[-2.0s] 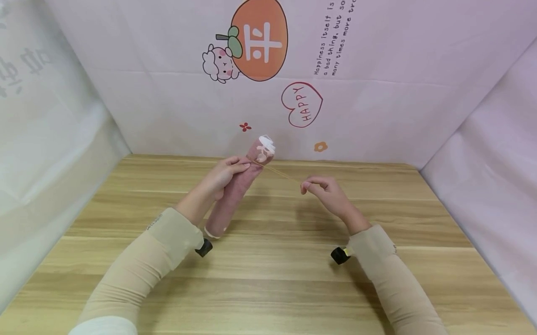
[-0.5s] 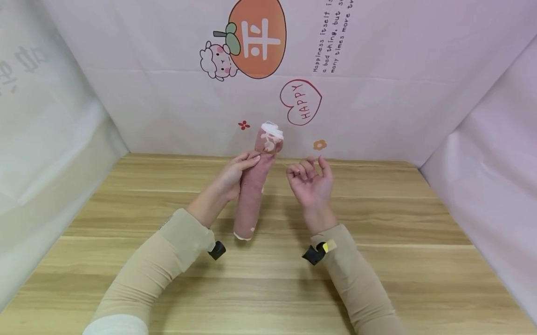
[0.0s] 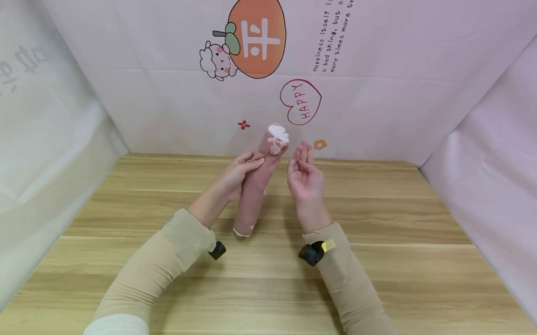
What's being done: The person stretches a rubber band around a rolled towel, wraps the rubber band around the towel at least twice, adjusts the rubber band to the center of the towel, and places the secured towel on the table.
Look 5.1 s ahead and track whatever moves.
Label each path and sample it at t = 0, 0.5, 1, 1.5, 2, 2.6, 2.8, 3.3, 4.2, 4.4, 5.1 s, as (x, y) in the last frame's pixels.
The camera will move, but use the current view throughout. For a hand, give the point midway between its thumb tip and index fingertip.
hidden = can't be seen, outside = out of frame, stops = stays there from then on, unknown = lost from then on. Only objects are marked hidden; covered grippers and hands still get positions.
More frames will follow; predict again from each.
rolled pink towel: (258, 181) (260, 183) (258, 183) (253, 185) (248, 186) (240, 174) (238, 172) (242, 177) (246, 181) (252, 180) (254, 179)
thin yellow rubber band: (281, 159) (281, 161) (277, 162) (271, 164) (267, 166) hidden hidden hidden hidden hidden (274, 156)
left hand: (271, 158) (275, 162) (273, 163) (272, 166) (272, 168) (274, 175) (276, 178) (278, 172) (274, 168) (273, 167) (271, 155)
right hand: (309, 151) (311, 143) (297, 143) (290, 148) (289, 154) (279, 167) (278, 172) (279, 173) (286, 161) (292, 153) (297, 156)

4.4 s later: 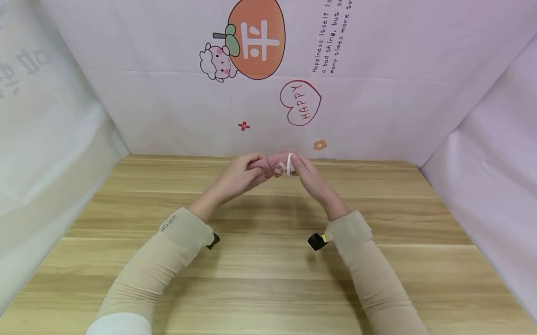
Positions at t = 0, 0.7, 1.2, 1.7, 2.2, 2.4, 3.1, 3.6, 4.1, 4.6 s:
rolled pink towel: (252, 181) (254, 179) (257, 183) (259, 186) (267, 193) (269, 195) (276, 194) (272, 186) (277, 192) (280, 195)
thin yellow rubber band: hidden (274, 156) (273, 156) (274, 157) (276, 160) (275, 160) (267, 161) (256, 161) (255, 168) (255, 174)
left hand: (273, 167) (271, 156) (272, 156) (275, 157) (278, 165) (279, 168) (276, 166) (266, 162) (260, 162) (258, 164)
right hand: (292, 153) (297, 156) (293, 159) (295, 160) (292, 161) (291, 161) (281, 164) (276, 176) (281, 185) (286, 190)

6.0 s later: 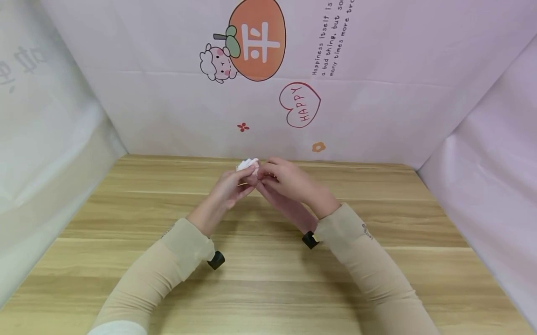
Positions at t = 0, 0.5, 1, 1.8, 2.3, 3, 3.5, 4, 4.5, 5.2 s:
thin yellow rubber band: (258, 180) (259, 179) (261, 180) (265, 183) (267, 185) (267, 185) (266, 188) (264, 188) (261, 189) (262, 194)
left hand: (261, 168) (261, 169) (263, 171) (263, 168) (260, 166) (255, 165) (253, 167) (253, 168) (250, 171) (252, 177)
right hand: (266, 180) (267, 182) (270, 184) (278, 186) (280, 189) (283, 191) (280, 192) (273, 190) stops

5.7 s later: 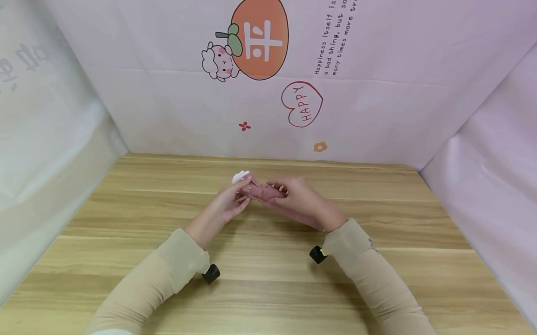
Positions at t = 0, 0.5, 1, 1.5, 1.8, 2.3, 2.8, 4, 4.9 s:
right hand: (274, 192) (272, 194) (271, 195) (268, 196) (267, 191) (263, 186) (268, 191) (273, 190) (276, 195)

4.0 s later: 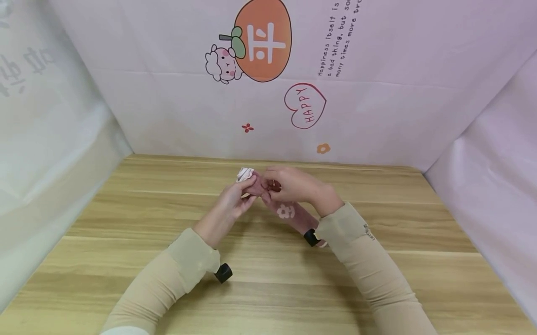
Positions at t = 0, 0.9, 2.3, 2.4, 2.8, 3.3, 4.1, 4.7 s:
rolled pink towel: (281, 206) (282, 206) (284, 206) (284, 206) (283, 200) (284, 194) (280, 200) (280, 202)

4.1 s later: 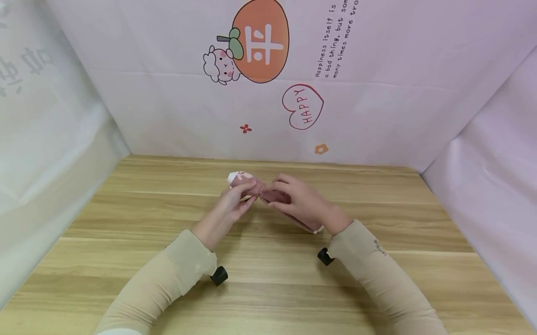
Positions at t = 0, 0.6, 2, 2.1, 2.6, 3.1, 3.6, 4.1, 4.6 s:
thin yellow rubber band: (261, 190) (264, 190) (270, 196) (270, 197) (270, 200) (267, 199) (265, 199) (268, 196) (266, 194)
right hand: (271, 197) (271, 189) (284, 199) (285, 200) (288, 204) (286, 203) (278, 200) stops

